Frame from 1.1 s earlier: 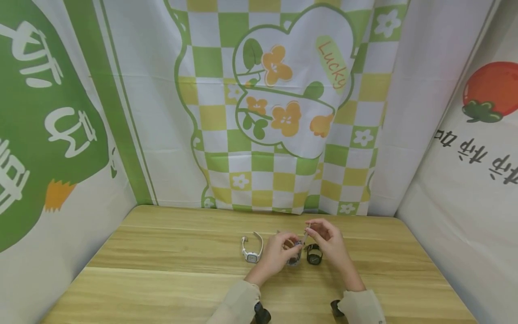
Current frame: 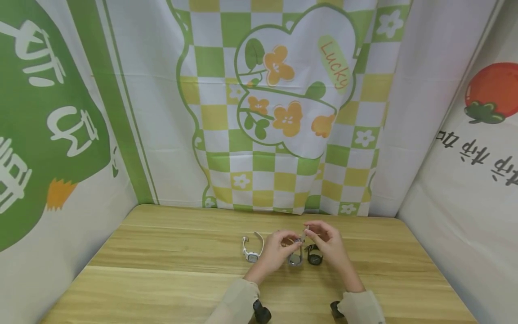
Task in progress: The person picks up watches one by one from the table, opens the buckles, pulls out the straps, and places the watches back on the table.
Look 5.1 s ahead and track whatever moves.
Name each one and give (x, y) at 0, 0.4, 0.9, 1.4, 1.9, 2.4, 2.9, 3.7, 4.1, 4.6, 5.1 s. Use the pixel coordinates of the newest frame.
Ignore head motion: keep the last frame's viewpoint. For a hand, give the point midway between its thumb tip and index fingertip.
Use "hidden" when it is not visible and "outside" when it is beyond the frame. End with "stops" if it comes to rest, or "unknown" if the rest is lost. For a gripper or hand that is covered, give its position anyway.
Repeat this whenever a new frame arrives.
left hand: (295, 238) (294, 239) (290, 234) (289, 230) (288, 230) (287, 231) (286, 230) (282, 226) (285, 230) stops
right hand: (297, 226) (298, 225) (295, 233) (291, 237) (291, 238) (291, 238) (292, 236) (294, 233) stops

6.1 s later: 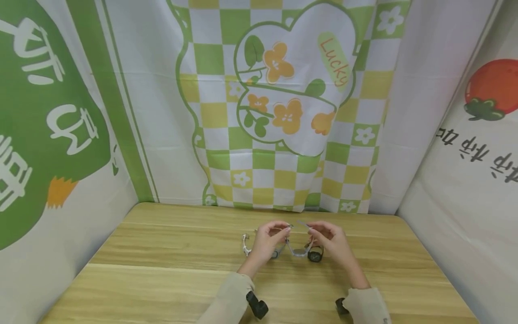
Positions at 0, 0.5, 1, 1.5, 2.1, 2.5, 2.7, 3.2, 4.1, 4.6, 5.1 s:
left hand: (282, 225) (285, 228) (286, 233) (288, 235) (287, 234) (286, 232) stops

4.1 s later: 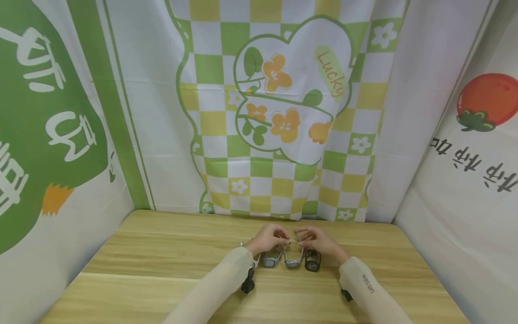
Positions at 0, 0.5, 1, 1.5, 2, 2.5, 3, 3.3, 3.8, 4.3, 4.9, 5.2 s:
black watch: (312, 261) (312, 261) (312, 261) (312, 261) (312, 261) (312, 261) (314, 261) (314, 261) (314, 260) (315, 258) (316, 252) (316, 251)
left hand: (282, 239) (282, 239) (281, 237) (285, 236) (294, 238) (298, 243) (302, 249) (303, 250) (303, 249) (305, 247) (306, 240) (307, 241)
right hand: (289, 236) (289, 237) (290, 237) (297, 240) (306, 242) (309, 247) (309, 250) (308, 250) (307, 249) (309, 246) (310, 241) (311, 239)

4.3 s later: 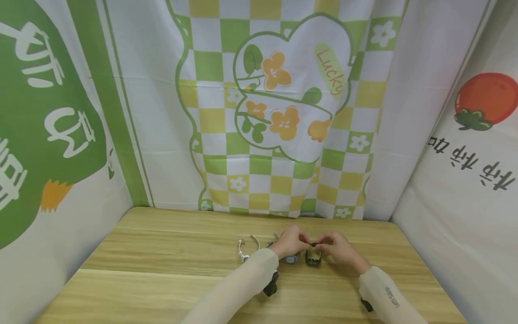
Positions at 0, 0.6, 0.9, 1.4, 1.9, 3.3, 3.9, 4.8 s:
right hand: (307, 244) (309, 238) (310, 237) stops

